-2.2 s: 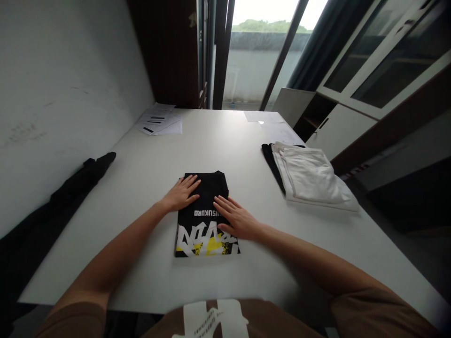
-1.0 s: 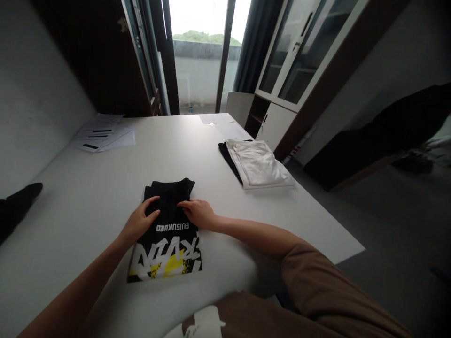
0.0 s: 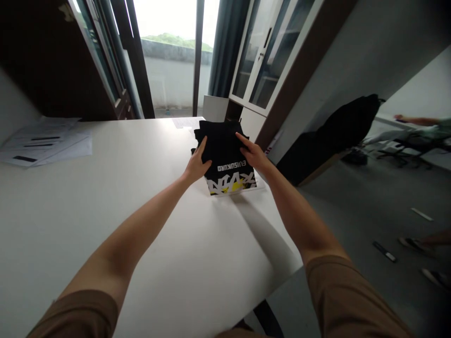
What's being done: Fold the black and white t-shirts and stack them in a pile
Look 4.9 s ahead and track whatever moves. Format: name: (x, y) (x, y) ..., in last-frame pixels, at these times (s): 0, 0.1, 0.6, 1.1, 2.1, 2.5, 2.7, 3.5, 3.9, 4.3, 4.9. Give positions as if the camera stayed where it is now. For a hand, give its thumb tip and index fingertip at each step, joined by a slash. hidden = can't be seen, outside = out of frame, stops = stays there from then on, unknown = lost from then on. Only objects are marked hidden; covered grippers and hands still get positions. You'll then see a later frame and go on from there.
black t-shirt with white and yellow print: (225, 161) (232, 157) (228, 165) (228, 169) stops
black Nike t-shirt: hidden hidden hidden hidden hidden hidden hidden hidden hidden (33, 264) (152, 268)
left hand: (211, 160)/(205, 136) (215, 156)/(212, 135) (233, 189)/(234, 176) (231, 207)/(233, 189) (228, 206)/(230, 190) (227, 207)/(229, 191) (226, 207)/(229, 191) outside outside (101, 238)/(102, 217) (122, 221)/(124, 221)
right hand: (241, 149)/(237, 133) (245, 145)/(241, 131) (228, 160)/(230, 151) (222, 159)/(224, 152) (215, 159)/(213, 153) (239, 173)/(239, 164) (234, 176)/(232, 167) (220, 182)/(218, 169) (158, 203)/(152, 197) (136, 196)/(139, 179) (153, 179)/(154, 171)

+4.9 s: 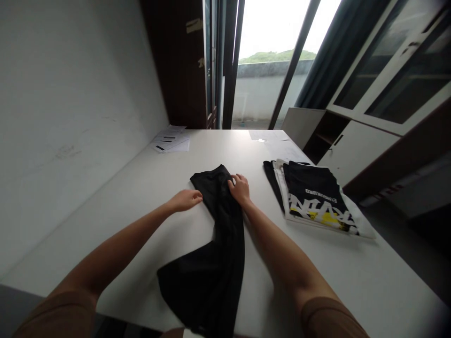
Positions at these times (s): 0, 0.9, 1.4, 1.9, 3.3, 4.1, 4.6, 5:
black Nike t-shirt: (220, 246) (220, 248) (215, 239) (214, 222) (207, 210) (207, 216) stops
left hand: (201, 202)/(201, 203) (206, 184)/(207, 182) (211, 192)/(209, 187) (180, 182)/(185, 180) (201, 229)/(205, 226) (168, 237)/(164, 240) (201, 253)/(203, 251) (246, 276)/(256, 261)
right hand: (228, 179)/(229, 173) (222, 178)/(223, 184) (246, 170)/(244, 172) (252, 170)/(251, 169) (238, 206)/(238, 204) (245, 173)/(243, 177) (232, 183)/(234, 175) (248, 164)/(248, 165)

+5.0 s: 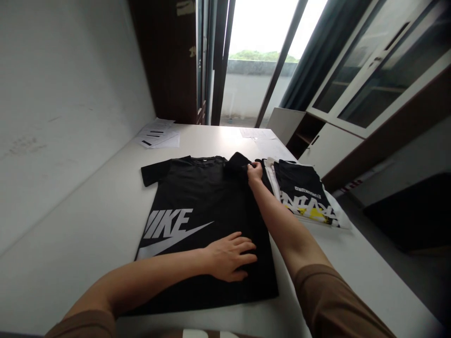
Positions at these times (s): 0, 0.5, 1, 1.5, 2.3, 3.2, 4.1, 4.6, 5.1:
black Nike t-shirt: (209, 223) (194, 207) stops
left hand: (247, 276)/(256, 260) (203, 196)/(202, 186) (174, 179)/(169, 171) (210, 209)/(215, 199) (231, 235)/(236, 215) (223, 277)/(238, 251) (183, 167)/(179, 160) (177, 166)/(173, 160) (170, 192)/(167, 180)
right hand: (243, 163)/(242, 163) (229, 184)/(230, 177) (230, 172)/(233, 166) (230, 180)/(230, 173) (223, 181)/(223, 173) (225, 176)/(226, 168) (224, 169)/(228, 162) (221, 167)/(225, 160) (225, 188)/(227, 176)

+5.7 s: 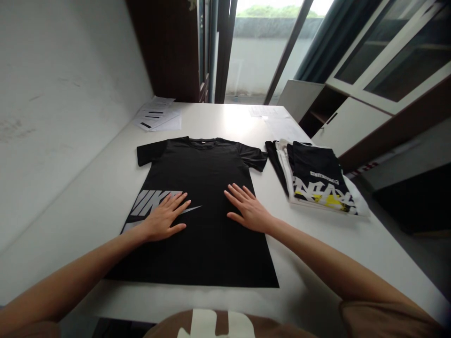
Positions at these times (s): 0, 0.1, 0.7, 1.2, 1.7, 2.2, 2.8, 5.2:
black Nike t-shirt: (199, 197) (199, 197) (199, 197) (196, 197) (184, 200) (177, 201) (176, 200) (192, 200)
right hand: (229, 213)/(224, 191) (227, 223)/(221, 199) (263, 155)/(269, 155) (262, 149)/(264, 147) (230, 124)/(230, 119) (199, 137)/(198, 137) (189, 151)/(190, 148) unknown

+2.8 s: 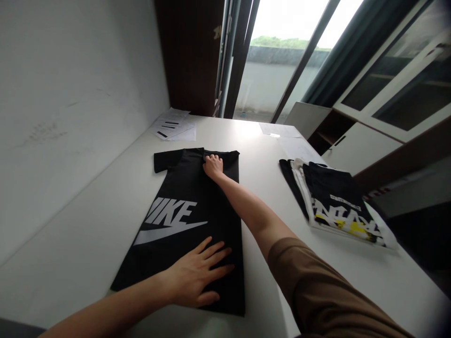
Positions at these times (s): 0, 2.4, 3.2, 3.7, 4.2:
black Nike t-shirt: (196, 214) (212, 215) (215, 213) stops
left hand: (221, 301)/(236, 268) (202, 277)/(206, 271) (220, 263)/(225, 250) (221, 267)/(232, 240) (221, 267)/(233, 239)

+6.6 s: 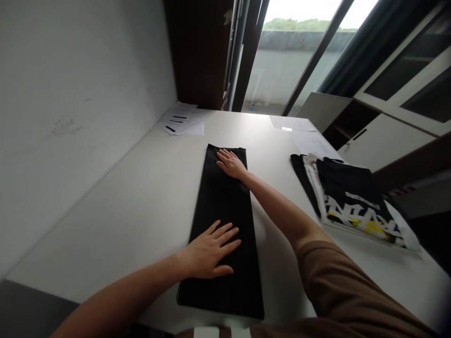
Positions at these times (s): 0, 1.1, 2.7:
left hand: (236, 277)/(245, 245) (185, 288)/(209, 282) (211, 173)/(209, 177)
right hand: (217, 164)/(216, 155) (266, 296)/(243, 282) (244, 173)/(240, 179)

